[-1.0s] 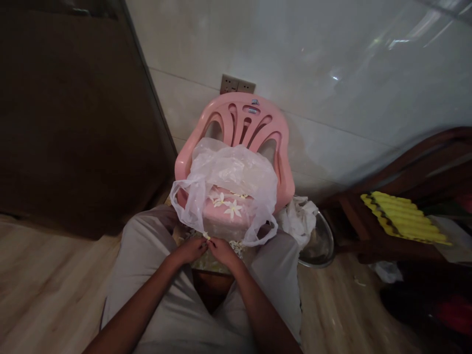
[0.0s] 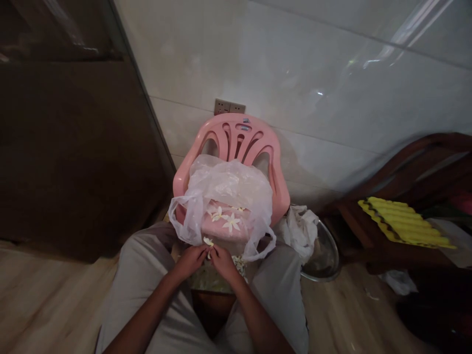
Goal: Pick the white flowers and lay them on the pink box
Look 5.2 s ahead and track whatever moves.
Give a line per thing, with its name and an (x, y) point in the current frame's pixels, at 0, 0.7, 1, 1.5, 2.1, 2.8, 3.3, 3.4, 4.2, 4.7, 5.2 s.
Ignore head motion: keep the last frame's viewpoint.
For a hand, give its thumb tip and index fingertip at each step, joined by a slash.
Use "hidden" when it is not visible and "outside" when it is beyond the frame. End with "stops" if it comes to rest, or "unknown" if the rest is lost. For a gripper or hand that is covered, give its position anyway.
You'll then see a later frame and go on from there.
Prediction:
white flower: (209, 243) (205, 245) (205, 245) (206, 243) (206, 241) (209, 242) (208, 242) (207, 242) (206, 246) (221, 236) (226, 234)
right hand: (211, 248)/(207, 255) (208, 249)/(205, 260) (208, 249)/(206, 261) (205, 249)/(206, 258) (206, 246)/(207, 257) (207, 251)/(205, 256) (211, 251)/(207, 256) (211, 252)/(208, 256) (209, 251)/(208, 258) (225, 238)/(224, 245) (231, 237)/(228, 242)

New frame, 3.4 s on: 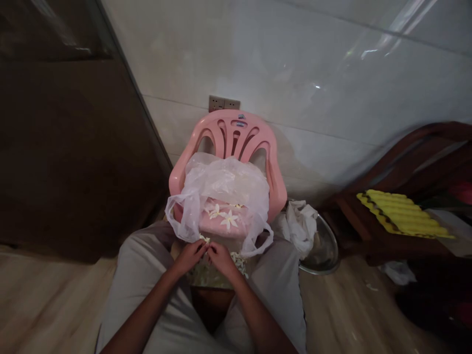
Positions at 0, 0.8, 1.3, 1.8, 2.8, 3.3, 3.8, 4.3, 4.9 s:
white flower: (205, 240) (204, 244) (219, 233) (223, 231) (221, 233) (218, 235) (212, 236) (239, 230) hidden
left hand: (209, 245)/(205, 253) (205, 250)/(206, 255) (205, 248)/(205, 254) (207, 249)/(208, 255) (205, 254)/(207, 257) (203, 256)/(207, 257) (203, 258)/(206, 259) (206, 251)/(205, 259) (208, 245)/(213, 251)
right hand: (209, 249)/(206, 253) (207, 249)/(206, 255) (223, 235)/(222, 242) (228, 234)/(225, 239) (226, 235)/(223, 242) (223, 236)/(221, 243) (214, 241)/(213, 247) (237, 234)/(235, 243) (209, 240)/(209, 249)

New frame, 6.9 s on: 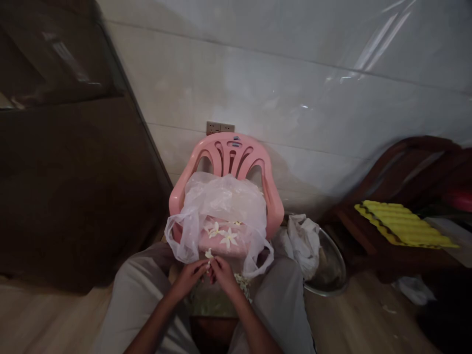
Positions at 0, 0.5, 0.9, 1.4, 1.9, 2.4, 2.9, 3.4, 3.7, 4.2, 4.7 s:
left hand: (209, 265)/(214, 262) (210, 265)/(214, 267) (212, 265)/(211, 276) (211, 262)/(210, 276) (210, 261)/(210, 273) (209, 262)/(210, 273) (210, 263)/(211, 272) (210, 268)/(210, 279) stops
right hand: (210, 258)/(209, 267) (208, 258)/(209, 268) (209, 259)/(210, 268) (211, 257)/(209, 265) (211, 257)/(209, 265) (209, 259)/(209, 265) (209, 259)/(209, 265) (209, 268)/(207, 274) stops

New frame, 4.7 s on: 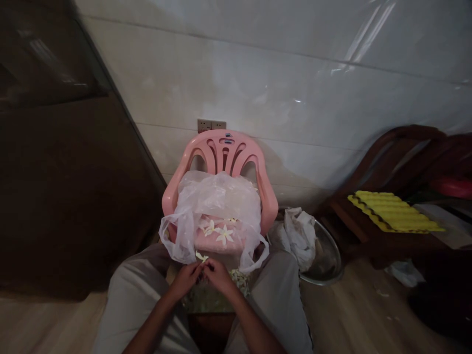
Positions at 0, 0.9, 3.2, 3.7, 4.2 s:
white flower: (202, 259) (208, 259) hidden (211, 248) (204, 255)

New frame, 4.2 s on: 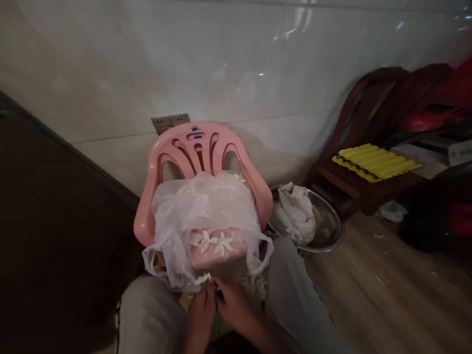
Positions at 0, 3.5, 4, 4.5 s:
white flower: (204, 279) (202, 293) (201, 293) (210, 242)
right hand: (215, 291)/(207, 285) (211, 302)/(213, 305) (209, 302)/(211, 301) (214, 282)/(211, 279)

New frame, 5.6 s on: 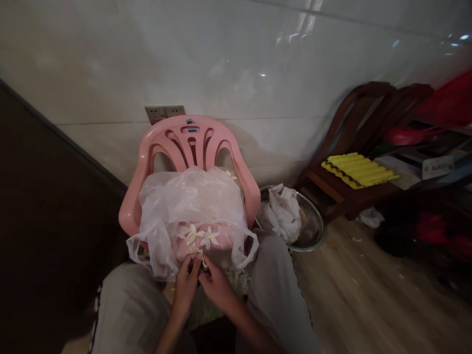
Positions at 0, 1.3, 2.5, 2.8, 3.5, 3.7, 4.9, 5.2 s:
white flower: (201, 256) (202, 257) (221, 251) (225, 255) (231, 250) (237, 243) hidden hidden
left hand: (202, 256)/(203, 258) (204, 260)/(206, 264) (204, 264)/(205, 268) (211, 273)/(213, 276) (217, 283)/(220, 285) (212, 297)/(216, 298) (203, 256)/(205, 260) (204, 257)/(207, 261)
right hand: (200, 270)/(194, 259) (206, 258)/(200, 271) (232, 247)/(227, 254) (236, 246)/(231, 254) (241, 245)/(238, 254) (244, 243)/(240, 247) (205, 264)/(196, 259) (206, 259)/(198, 261)

